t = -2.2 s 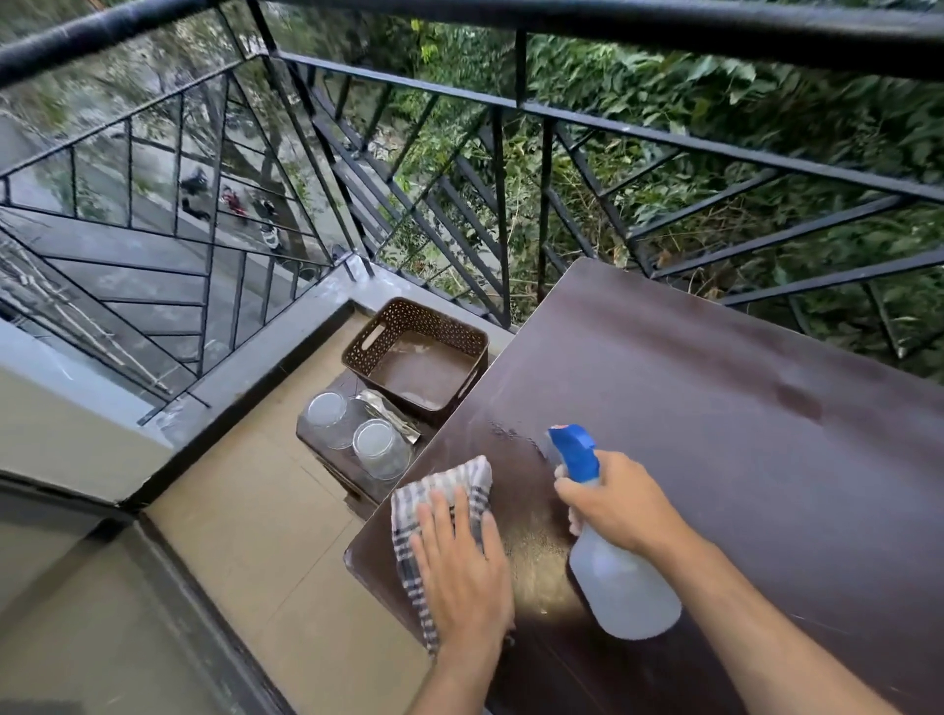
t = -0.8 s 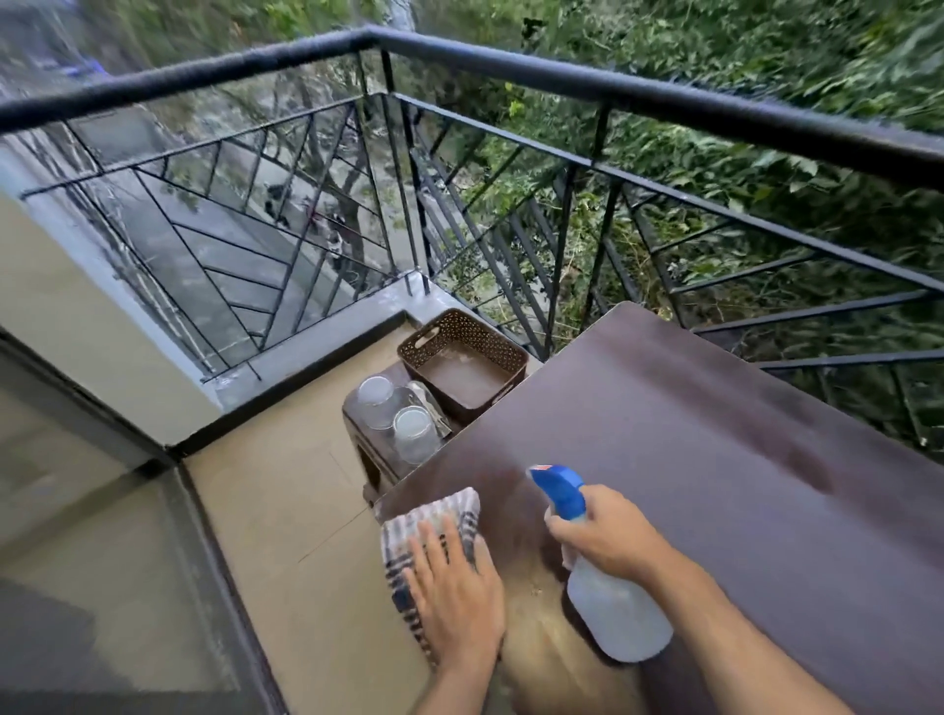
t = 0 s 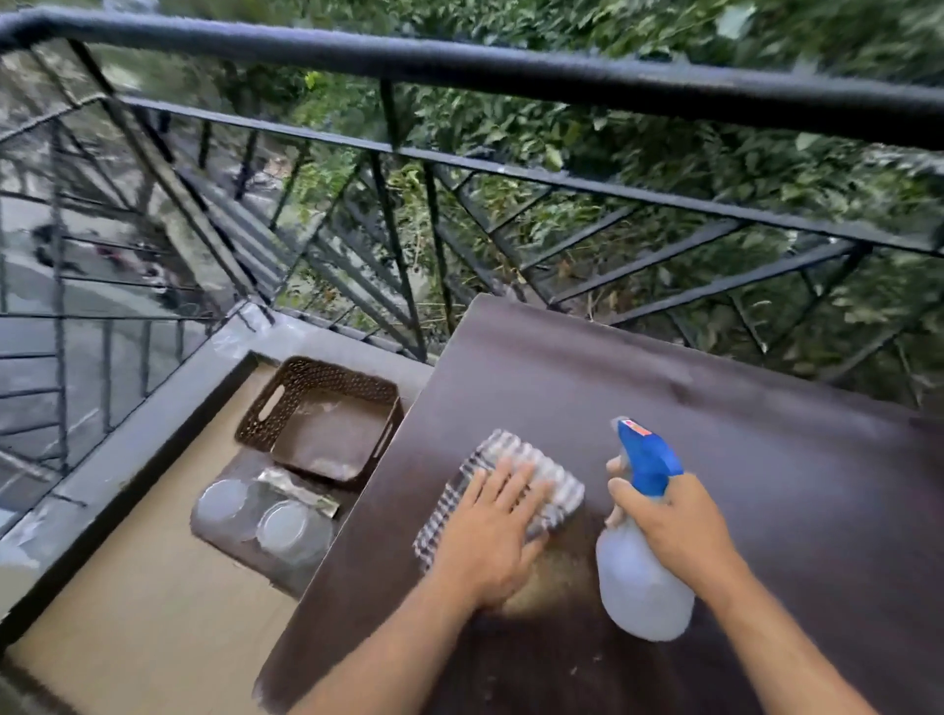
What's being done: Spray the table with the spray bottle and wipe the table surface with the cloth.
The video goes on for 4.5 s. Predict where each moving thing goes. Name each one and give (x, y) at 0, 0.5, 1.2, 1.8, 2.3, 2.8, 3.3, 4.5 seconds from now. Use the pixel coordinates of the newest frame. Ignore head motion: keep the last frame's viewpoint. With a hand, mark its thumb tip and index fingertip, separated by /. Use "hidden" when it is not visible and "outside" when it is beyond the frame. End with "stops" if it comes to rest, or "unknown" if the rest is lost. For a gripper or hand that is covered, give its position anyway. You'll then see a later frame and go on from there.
checkered cloth: (494, 498) (478, 626) (512, 578) (713, 591) (714, 683) (794, 693) (568, 704) outside
spray bottle with blue nozzle: (645, 553) (648, 554) (676, 645) outside outside outside outside outside
left hand: (541, 534)/(544, 480) (527, 697)/(523, 617) (524, 637)/(547, 595) (743, 672)/(773, 624) outside outside outside outside
right hand: (614, 491)/(607, 482) (620, 487)/(613, 478) (684, 565)/(681, 558) outside outside outside outside outside

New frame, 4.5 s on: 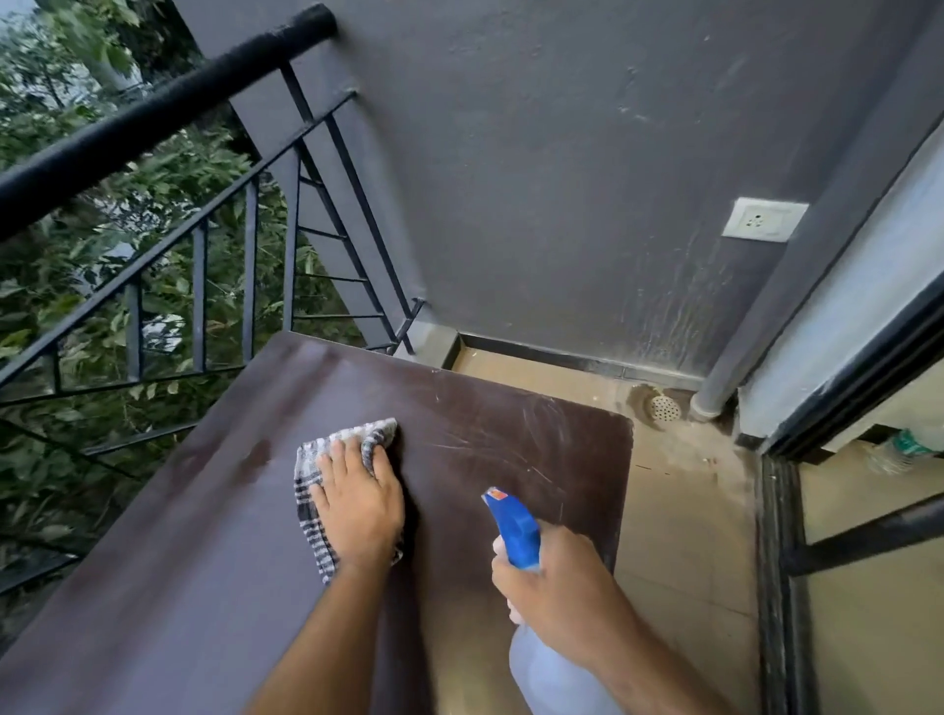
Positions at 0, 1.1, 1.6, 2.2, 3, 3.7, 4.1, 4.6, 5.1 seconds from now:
checkered cloth: (342, 486) (438, 481) (464, 437) (529, 445) (488, 599) (501, 617) outside (497, 614) (495, 605)
spray bottle with blue nozzle: (549, 634) (521, 569) (559, 596) (560, 596) (628, 706) outside outside outside (641, 704)
left hand: (374, 453)/(351, 438) (483, 529)/(485, 462) (483, 415)/(491, 405) (560, 467)/(580, 422) (544, 629)/(535, 561) (583, 680)/(569, 590) outside (570, 647)/(556, 572) (586, 637)/(562, 563)
right hand: (504, 560)/(506, 565) (476, 494)/(482, 482) (540, 505)/(548, 505) (540, 508)/(556, 482) (585, 585)/(608, 609) (592, 633)/(609, 676) (579, 710)/(577, 707) (592, 660)/(602, 689) (572, 587)/(591, 611)

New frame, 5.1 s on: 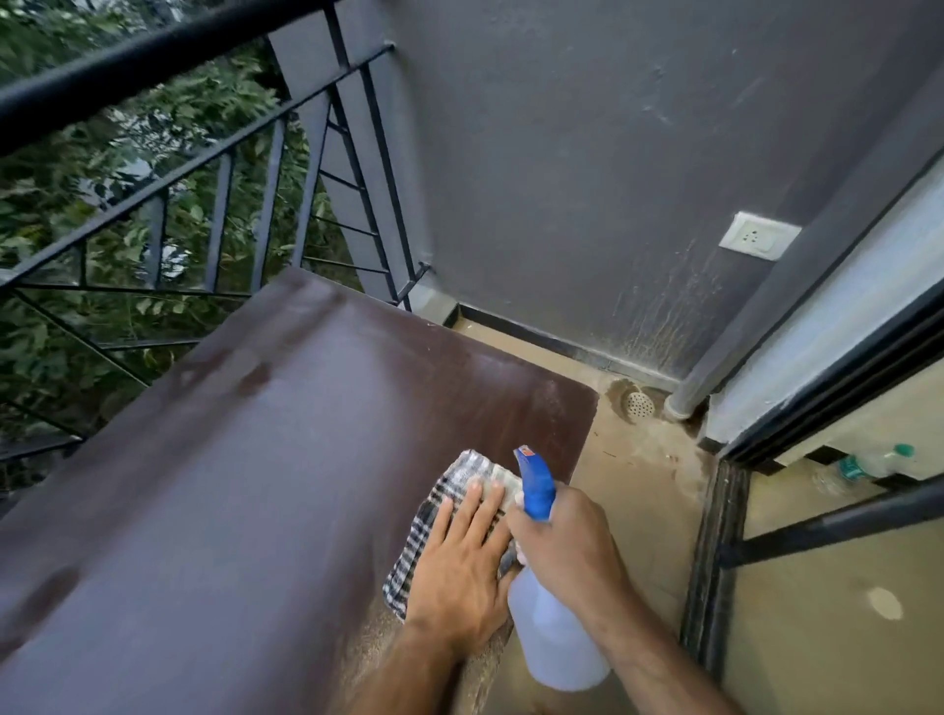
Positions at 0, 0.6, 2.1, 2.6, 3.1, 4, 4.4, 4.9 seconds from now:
checkered cloth: (450, 523) (404, 530) (347, 615) outside outside outside outside outside
spray bottle with blue nozzle: (555, 600) (488, 516) (331, 478) (326, 691) outside outside outside outside
left hand: (523, 557)/(514, 498) (461, 541)/(441, 499) (396, 549)/(347, 578) unknown
right hand: (516, 508)/(528, 527) (447, 437)/(458, 454) (250, 467)/(260, 473) outside outside outside outside outside

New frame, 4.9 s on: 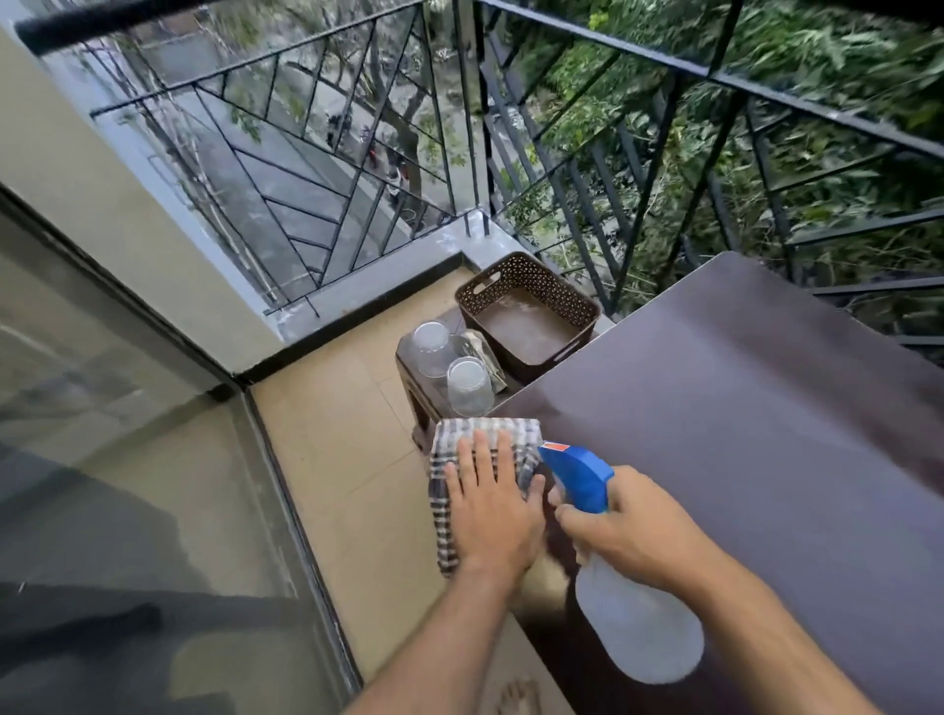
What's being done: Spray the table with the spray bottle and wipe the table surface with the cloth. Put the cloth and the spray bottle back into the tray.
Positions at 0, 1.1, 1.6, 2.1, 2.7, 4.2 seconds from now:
checkered cloth: (481, 472) (565, 448) (603, 407) (584, 367) (505, 224) (533, 246)
spray bottle with blue nozzle: (630, 593) (701, 525) (696, 474) (666, 396) (542, 273) hidden
left hand: (536, 477)/(499, 433) (615, 496)/(620, 440) (638, 443)/(655, 411) (581, 353)/(600, 350) (491, 226)/(506, 229) (539, 259)/(543, 245)
right hand: (568, 517)/(576, 539) (695, 440)/(687, 432) (704, 395)/(702, 391) (674, 324)/(672, 318) (536, 231)/(544, 227) (587, 251)/(562, 268)

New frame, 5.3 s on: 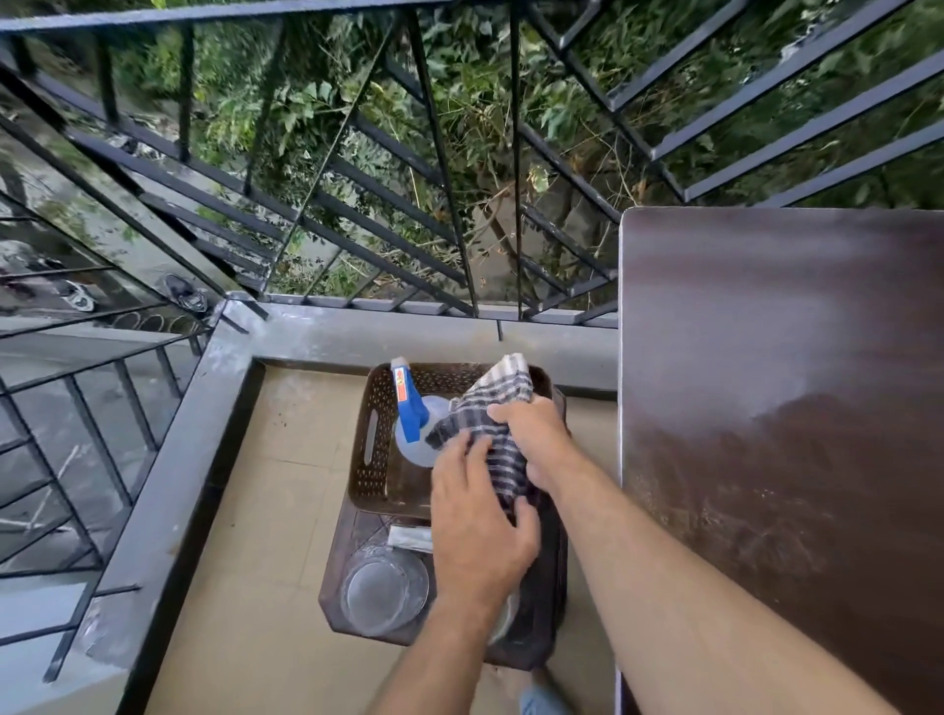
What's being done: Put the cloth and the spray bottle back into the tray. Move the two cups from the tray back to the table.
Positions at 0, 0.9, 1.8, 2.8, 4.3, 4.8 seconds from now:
checkered cloth: (488, 425) (489, 434) (505, 451) stops
clear glass cup: (383, 591) (383, 591) (383, 591) (380, 585) (604, 493) outside
clear glass cup: (504, 613) (504, 613) (504, 613) (480, 592) (801, 421) outside
left hand: (522, 501)/(489, 440) (484, 485)/(485, 471) (423, 628)/(374, 562) (428, 624)/(346, 552) (734, 575)/(596, 449) outside
right hand: (486, 419)/(485, 408) (523, 409)/(521, 387) (498, 559)/(503, 538) (417, 630)/(513, 562) (835, 502)/outside outside

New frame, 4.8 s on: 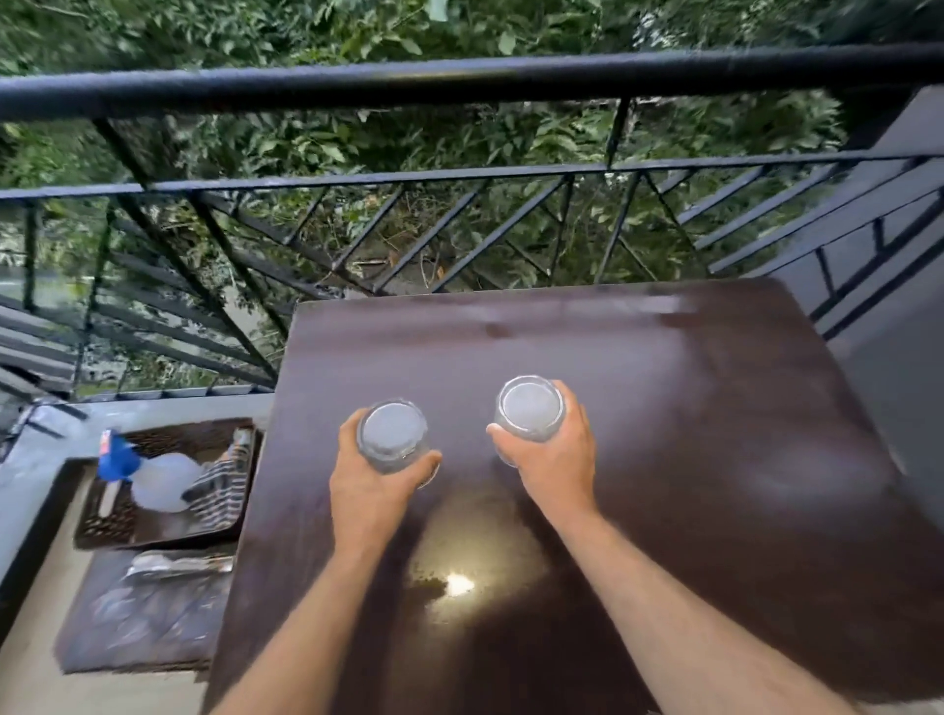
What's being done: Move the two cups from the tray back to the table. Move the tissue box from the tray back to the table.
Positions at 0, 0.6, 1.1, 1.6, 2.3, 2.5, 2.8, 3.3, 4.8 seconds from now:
clear glass cup: (397, 438) (483, 431) (484, 434) (488, 434) (515, 437) (523, 438) stops
clear glass cup: (528, 416) (611, 424) (623, 430) (624, 430) (655, 427) (655, 427) (655, 427) hidden hidden
metal tissue holder: (180, 565) (180, 565) (180, 565) (180, 565) (180, 565) (180, 565) (180, 565) (180, 565) (120, 575)
left hand: (440, 459)/(378, 413) (533, 454)/(488, 405) (536, 456)/(490, 408) (545, 467)/(487, 408) (332, 459)/(320, 446) (202, 491)/(199, 482) (88, 536)/(79, 523) (107, 570)/(93, 567) (60, 566)/(74, 559)
right hand: (489, 430)/(543, 385) (593, 430)/(637, 391) (607, 436)/(646, 399) (609, 442)/(653, 398) (435, 383)/(447, 367) (326, 414)/(336, 400) (238, 486)/(218, 461) (217, 588)/(221, 559) (145, 591)/(154, 559)

